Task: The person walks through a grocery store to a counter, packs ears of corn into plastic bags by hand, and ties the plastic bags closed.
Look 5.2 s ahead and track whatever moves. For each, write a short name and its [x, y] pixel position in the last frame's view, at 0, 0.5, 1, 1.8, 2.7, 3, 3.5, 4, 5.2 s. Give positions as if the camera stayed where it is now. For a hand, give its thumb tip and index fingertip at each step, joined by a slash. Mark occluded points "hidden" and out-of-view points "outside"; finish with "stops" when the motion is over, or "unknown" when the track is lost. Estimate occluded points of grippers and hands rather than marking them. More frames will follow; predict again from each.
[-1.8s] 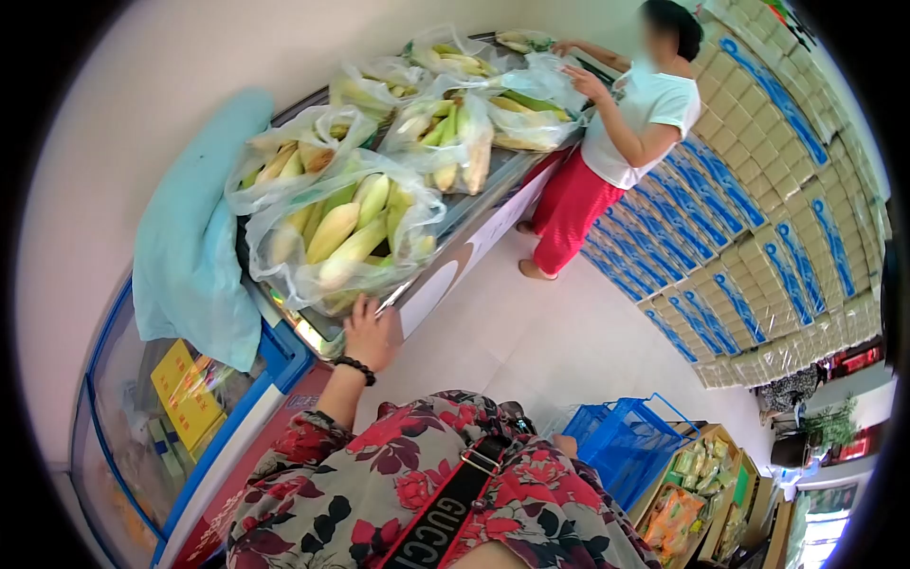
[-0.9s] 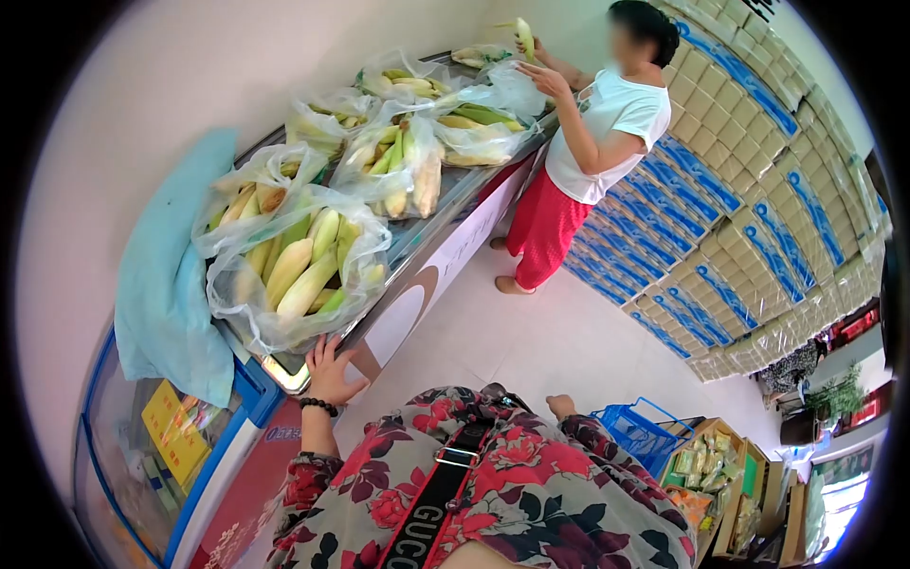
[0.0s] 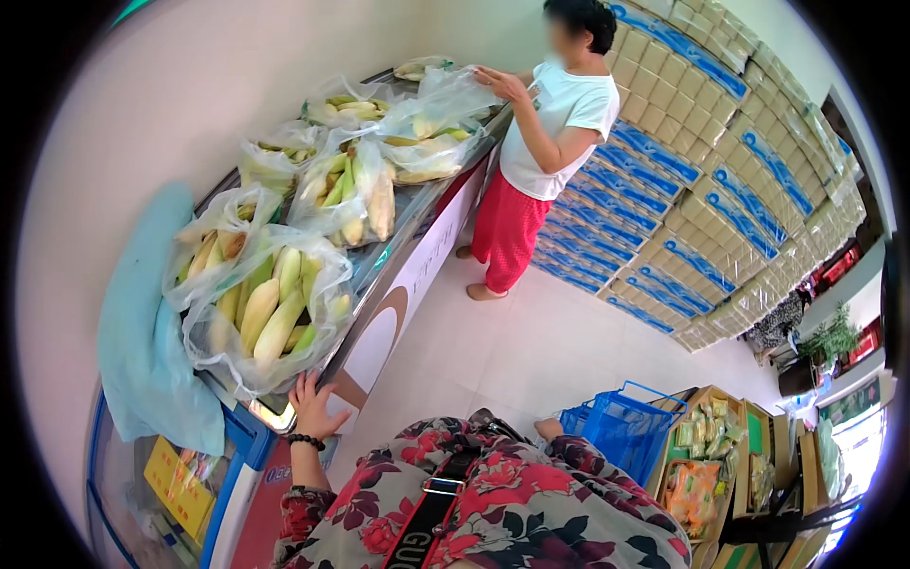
left hand: [347, 415]/[334, 389] [348, 415]/[335, 389] [348, 414]/[335, 388] [349, 413]/[335, 385] [276, 344]/[257, 320] [277, 334]/[264, 316] [259, 303]/[247, 292] [244, 246]/[237, 233] [239, 250]/[237, 253]
right hand: [534, 424]/[541, 428] [533, 420]/[540, 424] [538, 422]/[544, 425] [498, 390]/[506, 390] [336, 337]/[321, 298] [347, 325]/[326, 296] [340, 318]/[314, 299] stops

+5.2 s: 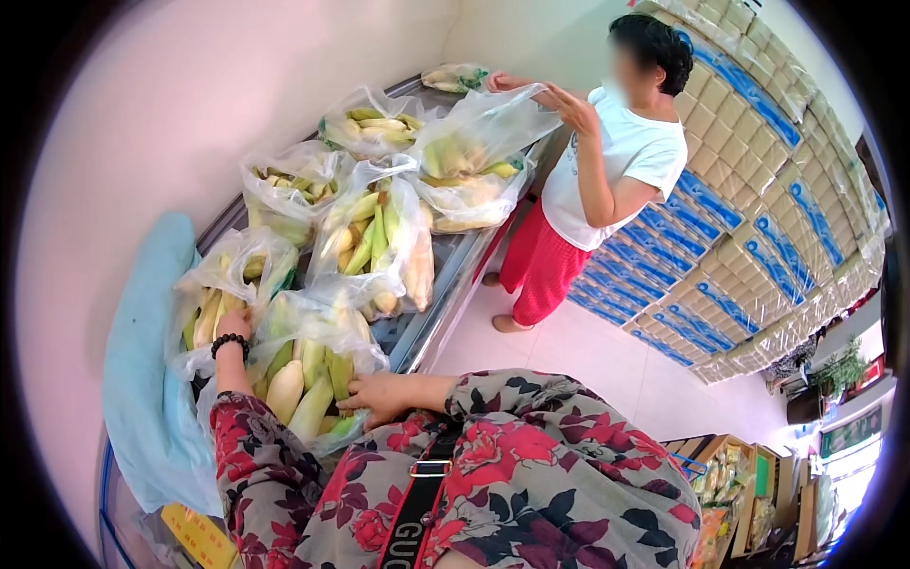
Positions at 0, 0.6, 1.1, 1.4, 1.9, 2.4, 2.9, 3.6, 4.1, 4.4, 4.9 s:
left hand: [248, 314]/[247, 315] [248, 317]/[247, 315] [247, 315]/[247, 313] [248, 311]/[248, 311] [248, 310]/[247, 308] [249, 312]/[250, 310] [249, 309]/[249, 307] [250, 314]/[250, 306] [343, 405]/[321, 374] [352, 407]/[333, 384] [354, 407]/[334, 384]
right hand: [371, 430]/[340, 405] [374, 433]/[341, 408] [372, 429]/[340, 403] [372, 433]/[336, 404] [373, 433]/[335, 404] [375, 436]/[338, 406] [372, 433]/[336, 404] [374, 434]/[338, 406] [393, 323]/[383, 293] [403, 301]/[395, 278] [409, 270]/[398, 258]

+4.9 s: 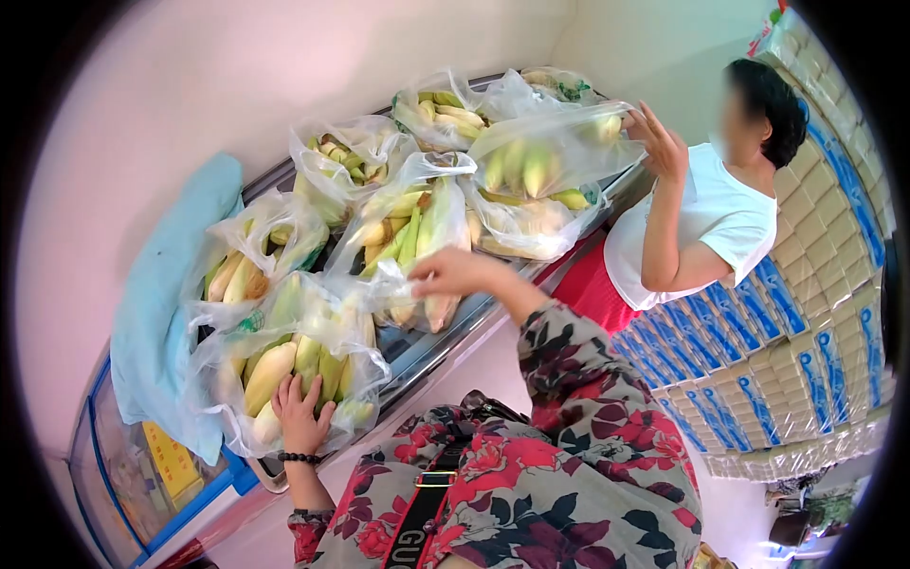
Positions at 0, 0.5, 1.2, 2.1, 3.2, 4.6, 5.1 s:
empty clear plastic bag with green print: [509, 97] [524, 97] [497, 71] [308, 362] [305, 397] [305, 400] [273, 408]
left hand: [331, 407]/[318, 379] [322, 393]/[314, 379] [317, 380]/[308, 378] [292, 451]/[303, 440] [307, 409]/[298, 392] [279, 401]/[263, 393] [277, 409]/[245, 408]
right hand: [417, 295]/[414, 276] [462, 104]/[481, 100] [443, 75]/[450, 57] [384, 303]/[375, 259] [353, 389]/[333, 386] [378, 383]/[345, 356] [473, 321]/[462, 317]

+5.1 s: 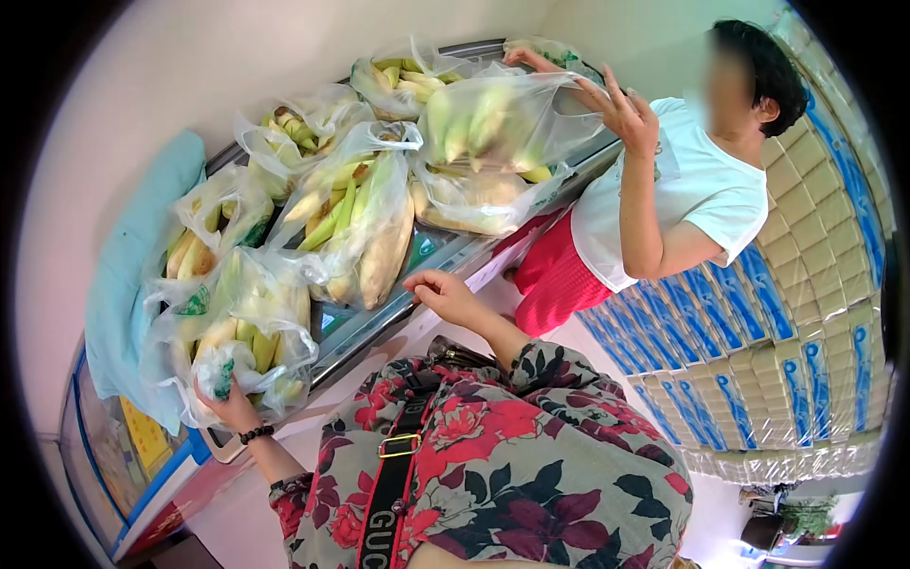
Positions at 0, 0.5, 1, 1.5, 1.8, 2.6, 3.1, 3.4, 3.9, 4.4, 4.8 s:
clear plastic bag of corn ears: [481, 198] [481, 198] [481, 198] [481, 198] [481, 198] [481, 198] [491, 155] stops
right hand: [416, 291]/[406, 286] [405, 298]/[395, 295] [403, 301]/[394, 298] [400, 303]/[392, 300] [399, 303]/[392, 299] [459, 135]/[486, 108] [536, 45]/[535, 50] [498, 69]/[498, 58] [438, 245]/[428, 234] [429, 258]/[422, 249] [426, 262]/[418, 257]

